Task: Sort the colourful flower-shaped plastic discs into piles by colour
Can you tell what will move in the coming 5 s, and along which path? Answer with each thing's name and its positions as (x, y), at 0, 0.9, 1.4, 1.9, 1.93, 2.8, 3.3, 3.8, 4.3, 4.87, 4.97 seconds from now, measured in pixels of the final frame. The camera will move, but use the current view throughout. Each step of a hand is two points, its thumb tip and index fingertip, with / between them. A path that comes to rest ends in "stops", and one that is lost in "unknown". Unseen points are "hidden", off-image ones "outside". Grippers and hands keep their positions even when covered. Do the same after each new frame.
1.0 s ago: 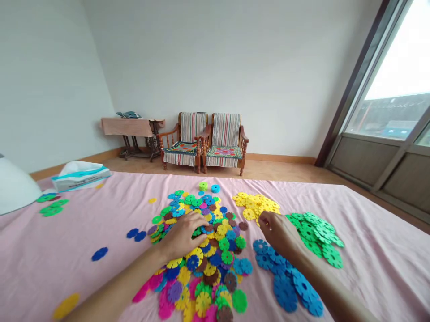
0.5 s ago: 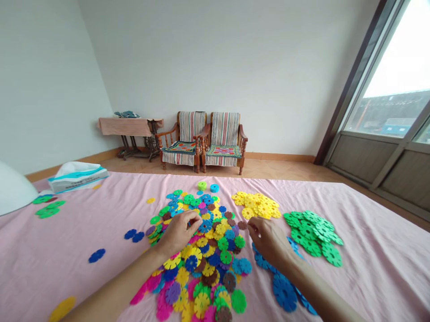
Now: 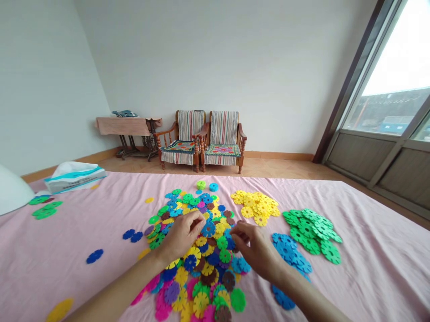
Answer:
green flower disc: (239, 241) (239, 241) (239, 241) (239, 241) (239, 242) (296, 209) hidden hidden hidden hidden hidden
left hand: (206, 221)/(203, 231) (190, 217)/(190, 220) (197, 228)/(200, 221) (193, 219)/(191, 222) (195, 219)/(193, 222) (206, 217)/(204, 223) (206, 219)/(204, 224) (205, 218)/(202, 223) (203, 217)/(201, 222) (187, 207)/(187, 207) (187, 206)/(187, 207)
right hand: (234, 235)/(231, 242) (274, 230)/(277, 242) (243, 235)/(241, 243) (243, 233)/(242, 241) (242, 233)/(240, 241) (301, 202)/(299, 204) (295, 222)/(289, 217) (290, 231)/(287, 224) (288, 225)/(284, 216) (254, 238)/(250, 235) (240, 253)/(236, 253)

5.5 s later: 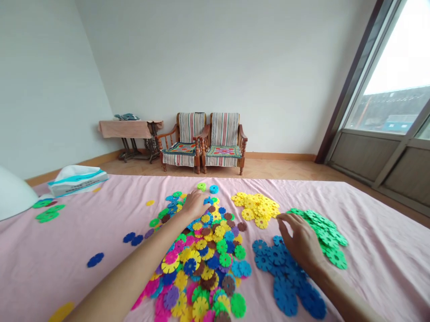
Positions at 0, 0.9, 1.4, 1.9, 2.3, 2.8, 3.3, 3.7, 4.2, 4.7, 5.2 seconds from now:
light blue flower disc: (208, 201) (208, 202) (263, 251) hidden hidden hidden hidden hidden hidden hidden hidden
light blue flower disc: hidden hidden hidden hidden (207, 199) (239, 227) hidden hidden hidden hidden hidden
yellow flower disc: hidden hidden hidden hidden hidden hidden hidden (213, 210) (236, 208) hidden hidden
left hand: (209, 206)/(210, 203) (208, 200)/(210, 198) (265, 248)/(268, 245) unknown
right hand: (279, 222)/(275, 221) (284, 222)/(281, 225) (289, 221)/(284, 221) (287, 221)/(283, 222) (286, 222)/(282, 222) (286, 222)/(282, 222) (286, 222)/(282, 224) stops

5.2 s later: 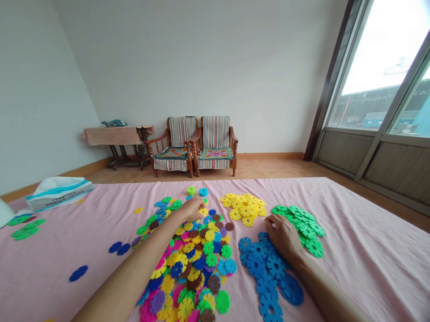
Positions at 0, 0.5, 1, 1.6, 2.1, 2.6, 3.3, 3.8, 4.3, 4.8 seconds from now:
yellow flower disc: (203, 212) (204, 211) (233, 204) hidden hidden hidden hidden hidden hidden hidden
yellow flower disc: hidden hidden hidden hidden (202, 204) (213, 199) hidden hidden hidden hidden
yellow flower disc: hidden hidden hidden hidden hidden hidden hidden hidden (185, 227) (222, 212)
left hand: (200, 216)/(204, 211) (201, 218)/(204, 207) (232, 199)/(230, 198) (203, 206)/(204, 204) (203, 212)/(205, 205) (211, 200)/(211, 197) (200, 218)/(202, 215) (193, 224)/(194, 218) (193, 219)/(192, 217) (223, 209)/(219, 208)

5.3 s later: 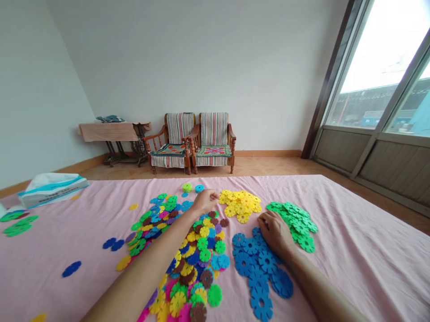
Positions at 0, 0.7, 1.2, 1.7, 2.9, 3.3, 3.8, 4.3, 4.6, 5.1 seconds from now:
light blue flower disc: hidden hidden hidden hidden hidden (185, 222) (227, 241) hidden hidden hidden
left hand: (217, 202)/(219, 200) (202, 223)/(210, 216) (214, 216)/(213, 212) (212, 218)/(214, 217) (193, 222)/(188, 218) (191, 216)/(187, 215) (227, 237)/(229, 234) (204, 228)/(209, 226) (201, 236)/(208, 235) (192, 233)/(196, 232)

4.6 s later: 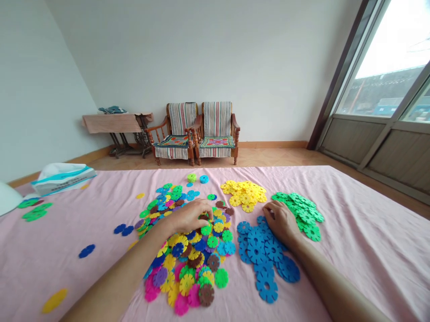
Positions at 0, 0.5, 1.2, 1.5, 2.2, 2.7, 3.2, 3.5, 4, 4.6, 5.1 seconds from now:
green flower disc: hidden hidden (197, 214) (194, 209) (194, 208) (225, 211) (291, 202) hidden hidden hidden hidden
left hand: (207, 224)/(213, 223) (198, 220)/(201, 220) (193, 215)/(200, 214) (192, 205)/(196, 207) (193, 213)/(196, 211) (223, 210)/(222, 212) (205, 213)/(205, 214) (178, 210)/(181, 211) (177, 216)/(180, 219) stops
right hand: (266, 209)/(264, 214) (266, 209)/(264, 214) (266, 210)/(264, 214) (266, 210)/(264, 214) (266, 210)/(264, 214) (247, 212)/(242, 211) (288, 198)/(285, 197) (299, 197)/(297, 193) (219, 241)/(215, 221) (223, 221)/(215, 221) (215, 231)/(209, 232)

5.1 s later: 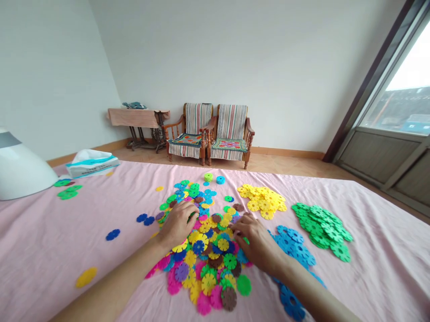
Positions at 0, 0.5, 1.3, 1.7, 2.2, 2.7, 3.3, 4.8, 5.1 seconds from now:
left hand: (198, 213)/(201, 216) (198, 213)/(201, 216) (196, 211)/(199, 213) (196, 211)/(198, 213) (196, 211)/(198, 213) (217, 247)/(222, 219) (226, 269)/(236, 239) (217, 252)/(226, 226) (204, 231)/(212, 211)
right hand: (237, 233)/(230, 232) (238, 236)/(233, 233) (206, 268)/(206, 229) (205, 251)/(205, 221) (212, 283)/(199, 257) (261, 235)/(253, 225) (266, 233)/(258, 226) (261, 238)/(254, 231) (262, 238)/(255, 234)

